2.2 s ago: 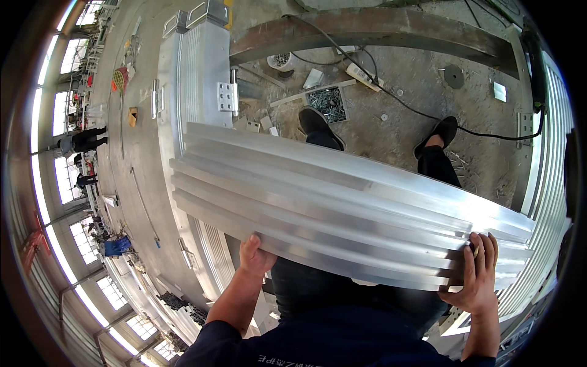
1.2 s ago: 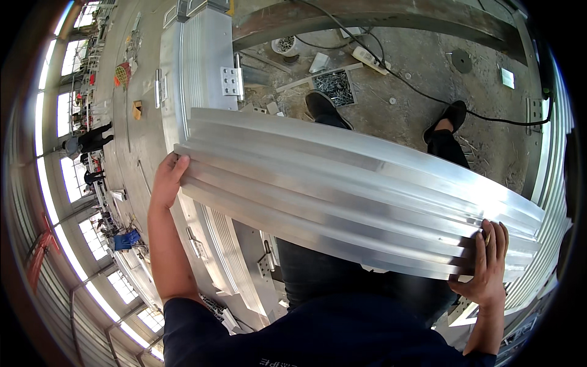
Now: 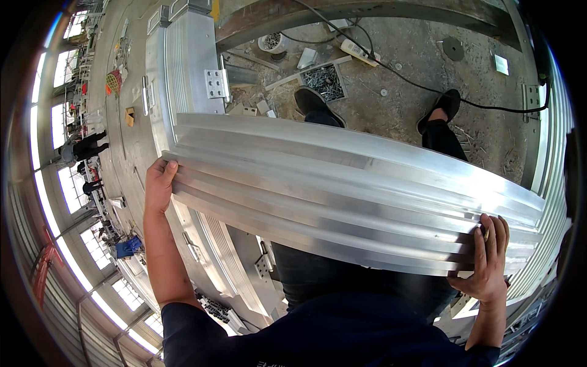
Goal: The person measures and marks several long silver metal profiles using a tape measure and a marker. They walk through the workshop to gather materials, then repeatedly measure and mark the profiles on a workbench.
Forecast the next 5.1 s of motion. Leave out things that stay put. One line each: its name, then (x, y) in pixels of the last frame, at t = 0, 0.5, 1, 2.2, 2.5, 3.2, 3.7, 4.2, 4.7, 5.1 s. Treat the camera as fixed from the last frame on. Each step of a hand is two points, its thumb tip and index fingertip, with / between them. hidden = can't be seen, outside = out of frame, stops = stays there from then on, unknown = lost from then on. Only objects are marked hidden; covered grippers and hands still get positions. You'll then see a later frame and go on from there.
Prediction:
long ribbed silver metal profile: (341, 226) (392, 230) (408, 238) (414, 241) (415, 240) (377, 232) (337, 229) stops
thin marker pen: (484, 230) (510, 237) (527, 242) (529, 244) (529, 244) (530, 244) hidden hidden hidden hidden
left hand: (174, 161)/(179, 159) (134, 170)/(140, 168) (142, 162)/(149, 158) (145, 161)/(153, 158) (145, 163)/(152, 160) (156, 167)/(162, 165) (160, 168)/(165, 167) stops
right hand: (462, 271)/(477, 228) (481, 246)/(529, 215) (524, 237)/(525, 232) (526, 238)/(528, 235) (526, 238)/(529, 234) (528, 242)/(530, 235) stops

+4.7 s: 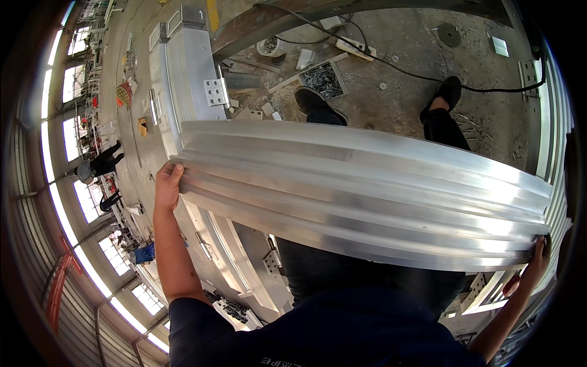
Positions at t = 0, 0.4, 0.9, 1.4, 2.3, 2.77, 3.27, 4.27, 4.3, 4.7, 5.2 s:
long ribbed silver metal profile: (349, 219) (349, 220) (348, 220) (348, 220) (440, 235) (451, 236) (437, 234) (343, 222) (341, 220) (328, 213) (303, 212)
thin marker pen: hidden hidden hidden hidden (542, 243) (542, 245) (546, 242) (486, 239) (492, 238) (183, 116) (178, 139)
left hand: (180, 163)/(185, 161) (180, 163)/(186, 160) (180, 163)/(186, 162) (181, 163)/(188, 164) (168, 163)/(178, 158) (171, 165)/(181, 156) (172, 160)/(180, 156) (321, 229)/(342, 206) (321, 226)/(343, 205) (328, 228)/(346, 210) (338, 239)/(349, 214)
right hand: (543, 240)/(544, 232) (543, 240)/(545, 232) (544, 240)/(546, 232) (545, 240)/(546, 232) (538, 238)/(542, 233) (538, 238)/(542, 233) (541, 240)/(552, 235) (462, 244)/(490, 217) (463, 245)/(491, 213) (176, 133)/(188, 123) (181, 145)/(187, 144)

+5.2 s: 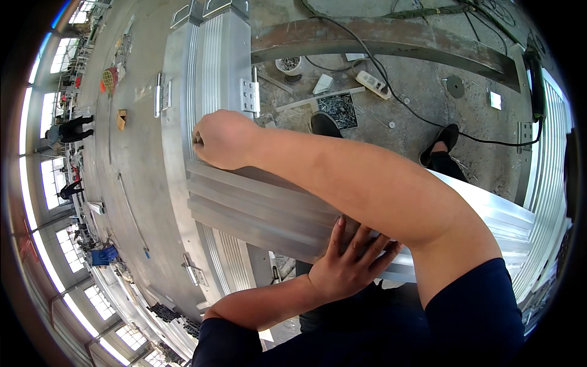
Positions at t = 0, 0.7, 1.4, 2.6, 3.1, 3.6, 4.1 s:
long ribbed silver metal profile: (349, 240) (363, 245) (439, 258) (405, 281) (392, 283) hidden hidden
thin marker pen: (197, 139) (328, 160) (519, 222) (533, 304) (529, 301) (519, 308) (517, 311)
left hand: (379, 266)/(395, 242) (368, 257)/(390, 240) (355, 256)/(373, 233) (284, 308)/(278, 297) (295, 309)/(304, 289) unknown
right hand: (201, 147)/(206, 147) (326, 173)/(330, 171) (516, 222)/(512, 224) (537, 299)/(537, 291) (531, 297)/(530, 289) (520, 306)/(522, 296) (516, 308)/(518, 299)

